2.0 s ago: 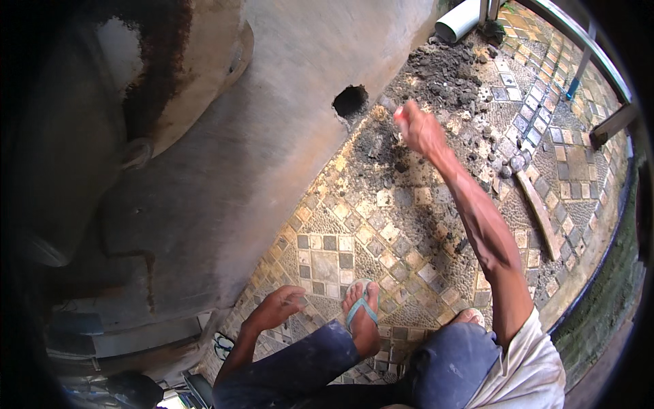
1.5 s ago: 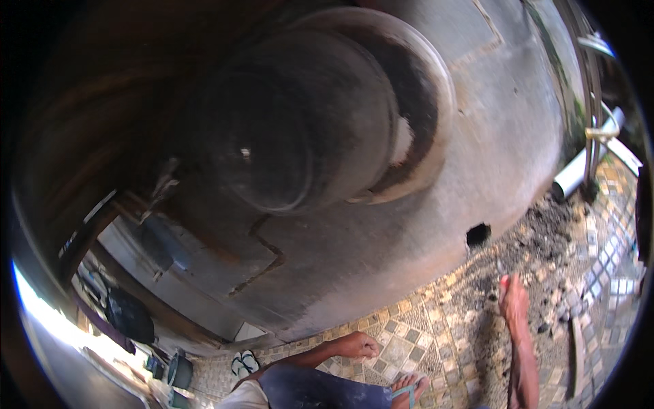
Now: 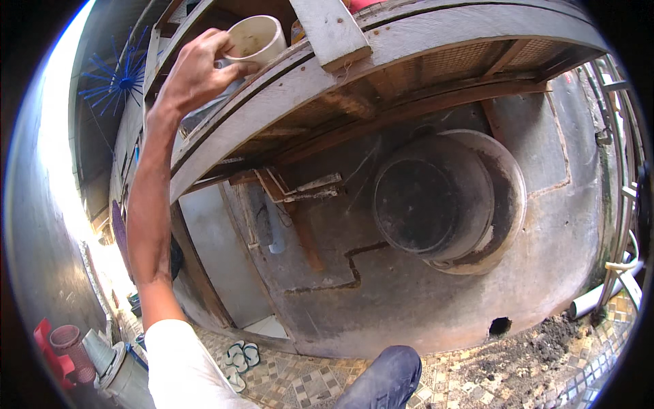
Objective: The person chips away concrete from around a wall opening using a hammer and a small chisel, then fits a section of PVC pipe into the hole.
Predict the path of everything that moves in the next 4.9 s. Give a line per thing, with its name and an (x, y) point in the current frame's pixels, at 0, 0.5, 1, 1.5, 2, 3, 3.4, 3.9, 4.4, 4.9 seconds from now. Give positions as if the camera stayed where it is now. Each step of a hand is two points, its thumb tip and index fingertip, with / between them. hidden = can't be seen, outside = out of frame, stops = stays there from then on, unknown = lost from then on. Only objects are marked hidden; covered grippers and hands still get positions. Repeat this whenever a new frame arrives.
short white PVC pipe: (255, 42) (116, 48) (445, 273) (524, 339) (490, 395) (504, 349) stops
left hand: (252, 66)/(231, 57) (97, 128)/(77, 137) (451, 298)/(494, 273) (502, 292)/(511, 286) (486, 357)/(484, 365) (428, 380)/(429, 380) (420, 379)/(420, 379) (420, 383)/(421, 382) (422, 387)/(423, 386) (411, 388)/(413, 386)
right hand: (451, 406)/(453, 405) outside outside unknown

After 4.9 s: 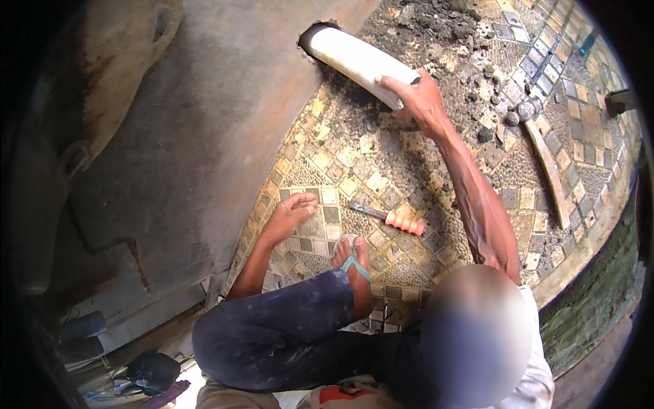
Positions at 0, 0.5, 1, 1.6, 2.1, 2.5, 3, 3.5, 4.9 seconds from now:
chisel with orange handle: (387, 217) (387, 217) (387, 217) (387, 217) (387, 217) (387, 217) (387, 217) (387, 217) (390, 200)
short white PVC pipe: (361, 62) (370, 62) (376, 65) (387, 74) (371, 64) (357, 61) (357, 61) (358, 66) (631, 152)
hammer with wooden handle: (547, 165) (547, 165) (547, 165) (547, 165) (547, 165) (547, 165) (547, 165) (547, 165) (532, 157)
left hand: (312, 210)/(313, 199) (317, 207)/(317, 197) (312, 213)/(312, 202) (300, 227)/(300, 215) (300, 225)/(299, 215) (290, 236)/(291, 225) (293, 231)/(293, 221) (308, 219)/(309, 207) (384, 213)/(387, 199)
right hand: (379, 83)/(396, 82) (373, 73)/(400, 73) (369, 81)/(395, 78) (380, 98)/(396, 92) (367, 87)/(398, 74) (367, 98)/(400, 76) (369, 101)/(399, 81) (389, 106)/(410, 92) (541, 199)/(552, 184)

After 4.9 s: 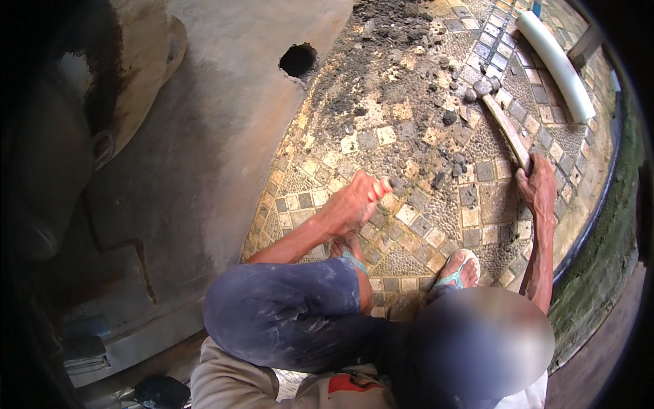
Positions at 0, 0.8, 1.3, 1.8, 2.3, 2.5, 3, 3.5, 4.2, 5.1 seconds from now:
chisel with orange handle: (374, 191) (357, 171) (353, 187) (341, 153) (344, 143) (345, 157) (338, 175) (342, 181) (342, 180) (310, 76)
hammer with wooden handle: (506, 131) (469, 203) (469, 209) (469, 207) (465, 208) (465, 207) (463, 207) (463, 207) (462, 207) (466, 194)
left hand: (370, 203)/(370, 190) (359, 183)/(354, 167) (352, 201)/(342, 184) (337, 157)/(344, 149) (342, 149)/(340, 141) (344, 165)/(340, 153) (336, 185)/(332, 170) (340, 193)/(337, 179) (340, 193)/(338, 179) (323, 85)/(323, 79)
right hand: (523, 169)/(531, 153) (460, 232)/(448, 218) (468, 226)/(449, 218) (465, 218)/(450, 210) (460, 219)/(446, 211) (459, 219)/(446, 211) (457, 218)/(445, 211) (455, 218)/(444, 212) (455, 219)/(444, 213) (446, 214)/(447, 202)

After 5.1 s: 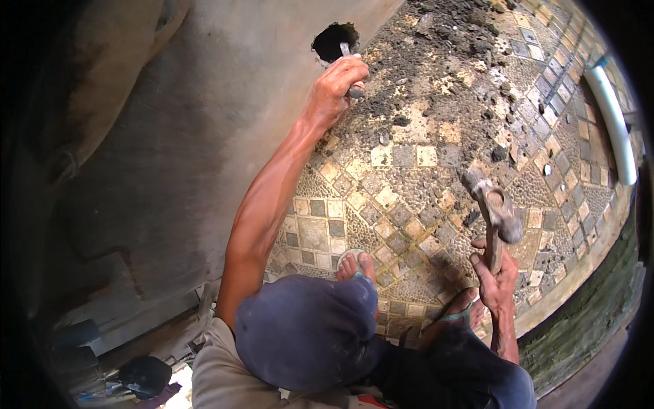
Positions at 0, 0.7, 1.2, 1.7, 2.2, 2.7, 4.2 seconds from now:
chisel with orange handle: (349, 67) (348, 48) (345, 64) (361, 60) (341, 63) (359, 67) (361, 47)
hammer with wooden handle: (494, 237) (414, 99) (398, 95) (500, 192) (515, 230) (510, 224) (459, 98)
left hand: (363, 83)/(366, 76) (350, 48)/(357, 35) (352, 55)/(358, 46) (359, 48)/(361, 47) (346, 50)/(348, 51) (388, 80)/(386, 83) (359, 52)/(356, 53)
right hand: (474, 259)/(477, 246) (409, 133)/(408, 127) (389, 128)/(393, 134) (469, 219)/(467, 222) (489, 248)/(488, 248) (492, 242)/(497, 233) (443, 100)/(433, 113)

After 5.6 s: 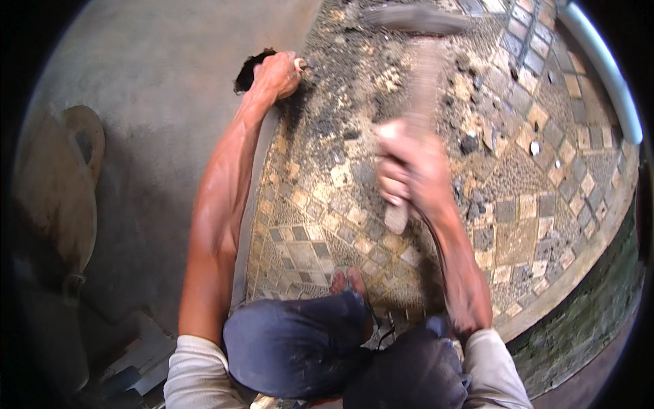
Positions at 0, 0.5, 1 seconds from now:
chisel with orange handle: (297, 64) (295, 67) (292, 86)
hammer with wooden handle: (418, 102) (477, 123) (420, 154)
left hand: (295, 65)/(291, 66) (291, 68)/(290, 67) (292, 87)/(291, 85)
right hand: (387, 127)/(400, 154) (427, 124)/(421, 157) (369, 182)/(375, 196)

